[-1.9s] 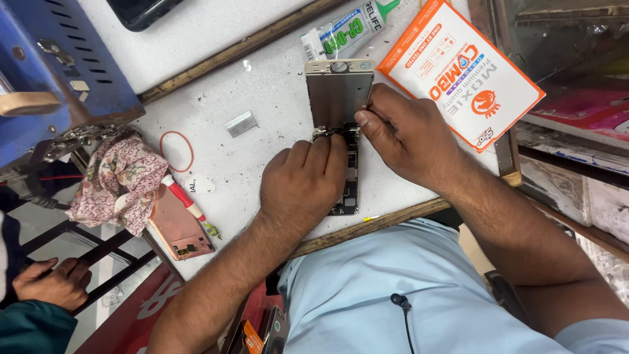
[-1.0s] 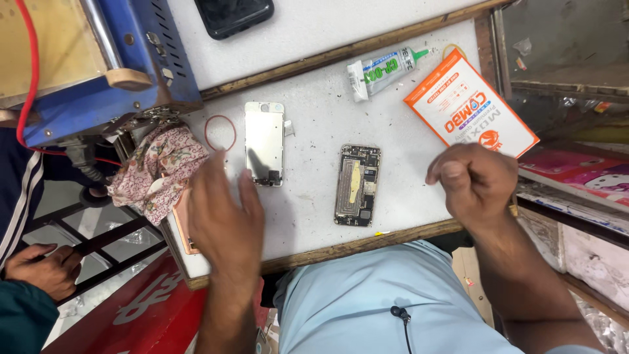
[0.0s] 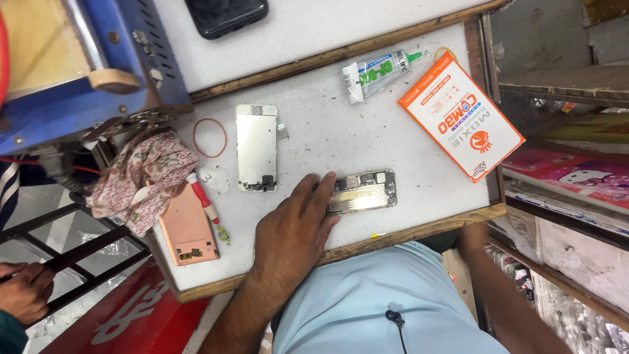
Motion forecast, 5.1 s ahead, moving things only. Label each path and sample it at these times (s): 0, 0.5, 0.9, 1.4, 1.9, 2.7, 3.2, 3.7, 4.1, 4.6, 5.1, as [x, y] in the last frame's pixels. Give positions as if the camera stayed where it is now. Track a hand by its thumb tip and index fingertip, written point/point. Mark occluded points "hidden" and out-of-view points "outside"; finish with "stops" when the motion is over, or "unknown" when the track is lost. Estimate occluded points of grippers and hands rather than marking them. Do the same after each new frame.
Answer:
opened phone body with exposed board: [357, 192] [357, 189] [365, 205] [360, 188] [379, 183] [386, 191] [374, 195] [383, 189] [383, 186] [378, 188] [377, 187]
bent metal paper clip: hidden hidden hidden hidden hidden hidden hidden hidden [361, 209] [354, 201] [351, 198]
left hand: [338, 222]/[330, 175] [342, 220]/[328, 180] [329, 220]/[337, 205] [343, 219]/[337, 209] [184, 224]/[193, 213] [375, 250]/[386, 238] [133, 203]/[113, 192] [134, 175]/[126, 172] [350, 215]/[357, 200] [346, 207]/[351, 194] [344, 203]/[343, 196]
right hand: [472, 180]/[459, 180] [603, 151]/[587, 142] [390, 214]/[394, 184] [384, 182]/[378, 161] [383, 172]/[374, 156] [390, 177]/[381, 163] [373, 186]/[366, 168] [380, 180]/[375, 159] [384, 177]/[375, 152] [373, 184]/[376, 159] [370, 184]/[376, 158]

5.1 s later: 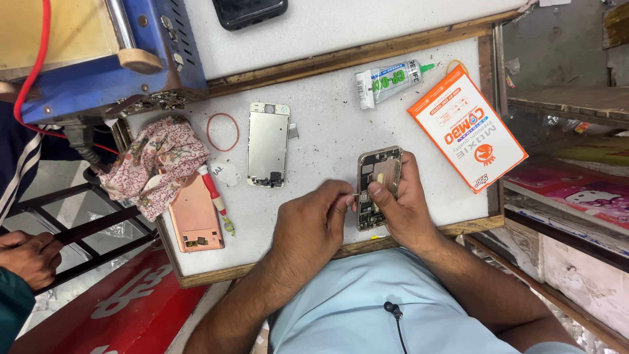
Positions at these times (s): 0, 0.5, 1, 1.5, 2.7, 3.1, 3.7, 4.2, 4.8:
opened phone body with exposed board: [378, 188] [378, 186] [384, 182] [385, 180] [379, 182] [380, 181] [384, 176] [388, 176] [376, 183]
small SIM tray with card: hidden hidden hidden hidden hidden hidden [357, 181] [339, 154] [315, 118]
left hand: [347, 200]/[346, 193] [346, 199]/[344, 194] [361, 187]/[361, 184] [362, 185]/[367, 180] [306, 189]/[307, 172] [354, 190]/[355, 186] [354, 180]/[357, 182] [306, 123]/[305, 118] [355, 209]/[352, 183]
right hand: [373, 184]/[379, 160] [372, 181]/[378, 157] [380, 173]/[384, 153] [383, 170]/[385, 151] [381, 190]/[383, 157] [382, 188]/[388, 153] [386, 180]/[391, 146] [390, 181]/[394, 150] [395, 203]/[398, 159]

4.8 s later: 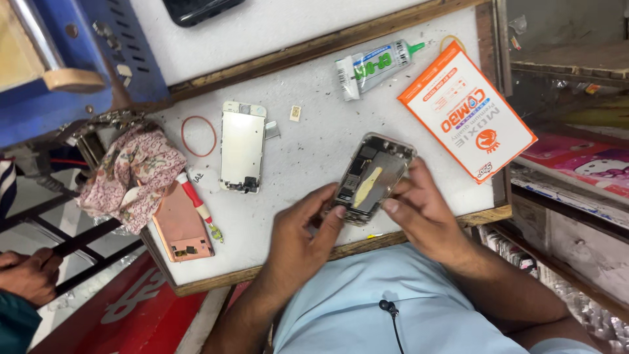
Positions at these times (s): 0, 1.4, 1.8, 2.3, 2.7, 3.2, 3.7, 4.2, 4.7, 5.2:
opened phone body with exposed board: [371, 180] [338, 177] stops
left hand: [347, 212]/[344, 183] [328, 190]/[325, 170] [351, 208]/[346, 191] [350, 202]/[345, 188] [350, 209]/[352, 197] [350, 226]/[357, 207] [341, 217]/[339, 204] [339, 214]/[337, 203] [339, 214]/[335, 204] [294, 216]/[289, 202]
right hand: [392, 201]/[393, 152] [375, 216]/[371, 191] [365, 224]/[363, 187] [365, 223]/[363, 185] [366, 218]/[362, 192] [367, 217]/[367, 203] [358, 229]/[362, 208] stops

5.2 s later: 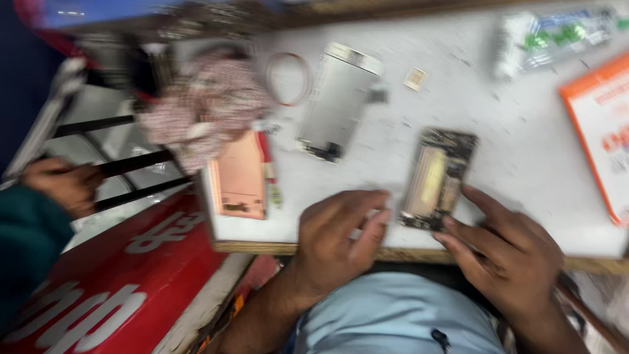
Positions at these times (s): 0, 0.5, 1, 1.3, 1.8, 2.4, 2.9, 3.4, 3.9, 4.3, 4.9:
red and white screwdriver: [268, 167] [247, 163] [372, 243] [378, 241] [402, 257] [409, 258] [408, 250] [424, 268] [406, 239] [413, 263] [426, 267]
left hand: [378, 209]/[376, 193] [259, 170]/[249, 172] [399, 235]/[383, 232] [404, 233]/[396, 231] [425, 241]/[461, 262] [447, 261]/[447, 259] [448, 261]/[443, 246] [444, 272]/[467, 279] [448, 252]/[440, 242] [441, 277]/[466, 271] [446, 283]/[476, 284]
right hand: [438, 240]/[449, 222] [434, 242]/[446, 225] [439, 238]/[451, 225] [440, 237]/[454, 225] [439, 235]/[454, 223] [433, 233]/[452, 221] [436, 235]/[450, 222] [442, 233]/[448, 211] [441, 228]/[450, 203] [443, 230]/[450, 206] [447, 230]/[446, 216]

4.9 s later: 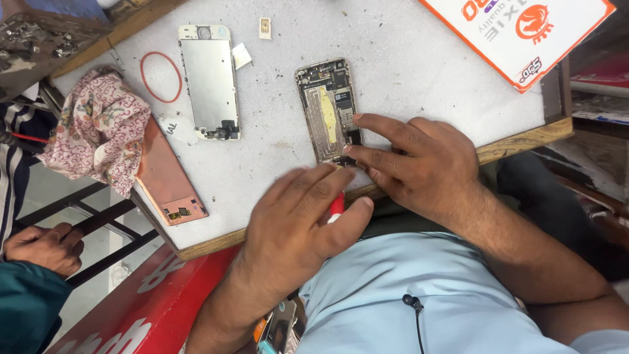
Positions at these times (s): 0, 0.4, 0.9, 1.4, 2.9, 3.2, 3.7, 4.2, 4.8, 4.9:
red and white screwdriver: [336, 205] [289, 190] [294, 190] [301, 190] [265, 189] [273, 196] [284, 189] [293, 185] [309, 190] [308, 186]
left hand: [352, 213]/[360, 201] [323, 180]/[283, 172] [326, 183]/[284, 175] [329, 183]/[291, 178] [297, 179]/[249, 174] [303, 184]/[261, 182] [312, 179]/[273, 175] [315, 180]/[280, 173] [348, 189]/[328, 176] [331, 193]/[326, 178]
right hand: [366, 165]/[351, 151] [365, 172]/[353, 158] [363, 169]/[354, 155] [363, 168]/[354, 155] [333, 165]/[329, 151] [353, 153]/[330, 139] [366, 160]/[351, 144] [361, 158]/[350, 142] [363, 156]/[355, 143] [366, 156]/[356, 143]

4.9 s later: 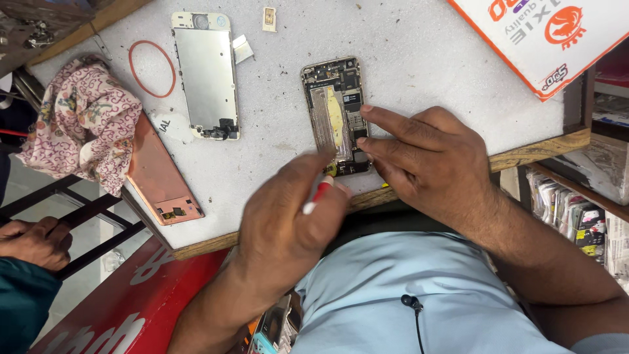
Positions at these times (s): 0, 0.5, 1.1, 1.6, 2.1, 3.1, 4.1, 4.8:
red and white screwdriver: [320, 192] [317, 186] [318, 180] [295, 190] [298, 192] [296, 198] [320, 197] [359, 206]
left hand: [343, 198]/[341, 185] [354, 184]/[332, 172] [341, 190]/[339, 173] [326, 181]/[281, 173] [327, 184]/[287, 178] [327, 185]/[281, 180] [341, 188]/[306, 186] [389, 194]/[382, 201]
right hand: [376, 157]/[367, 143] [373, 156]/[370, 144] [379, 160]/[368, 148] [369, 169]/[357, 155] [353, 176]/[332, 160] [354, 170]/[343, 155] [383, 169]/[371, 148] [383, 163]/[369, 138]

